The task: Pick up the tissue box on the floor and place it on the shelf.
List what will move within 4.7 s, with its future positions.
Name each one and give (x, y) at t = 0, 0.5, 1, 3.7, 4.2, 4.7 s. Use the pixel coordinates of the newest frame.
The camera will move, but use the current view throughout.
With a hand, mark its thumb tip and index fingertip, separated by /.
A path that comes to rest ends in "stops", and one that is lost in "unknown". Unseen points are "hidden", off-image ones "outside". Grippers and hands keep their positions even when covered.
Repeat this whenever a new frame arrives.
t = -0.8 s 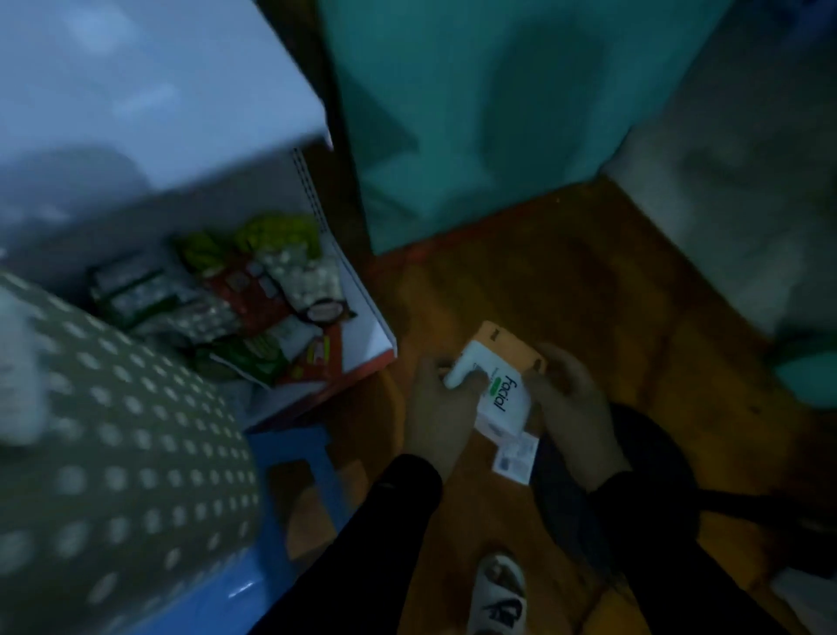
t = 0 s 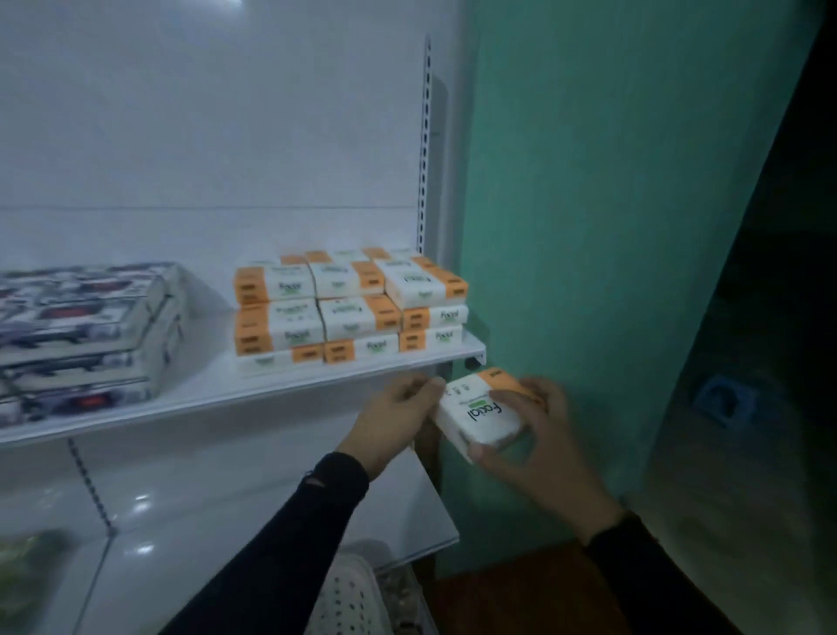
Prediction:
white and orange Facial tissue pack: (487, 408) (391, 321) (352, 290) hidden hidden hidden
left hand: (441, 380)/(449, 390) (290, 331)/(279, 307) (299, 332)/(285, 317) unknown
right hand: (475, 457)/(485, 404) (366, 347)/(394, 307) (315, 305)/(349, 292) unknown

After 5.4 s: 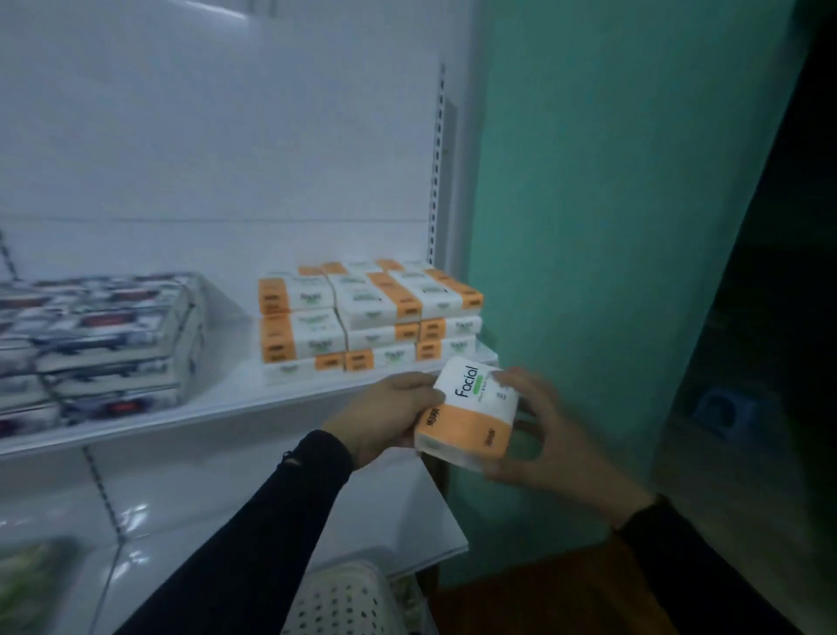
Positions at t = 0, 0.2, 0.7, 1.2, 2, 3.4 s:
white and orange Facial tissue pack: (468, 412) (403, 383) (288, 316) (267, 299) (275, 301) (256, 310)
left hand: (440, 400)/(455, 392) (381, 369)/(397, 367) (195, 310)/(187, 292) (146, 295)/(138, 276) (152, 307)/(154, 304) outside
right hand: (481, 481)/(490, 381) (409, 461)/(416, 362) (276, 355)/(316, 297) (246, 326)/(298, 284) (258, 332)/(276, 303) (71, 355)/(105, 320)

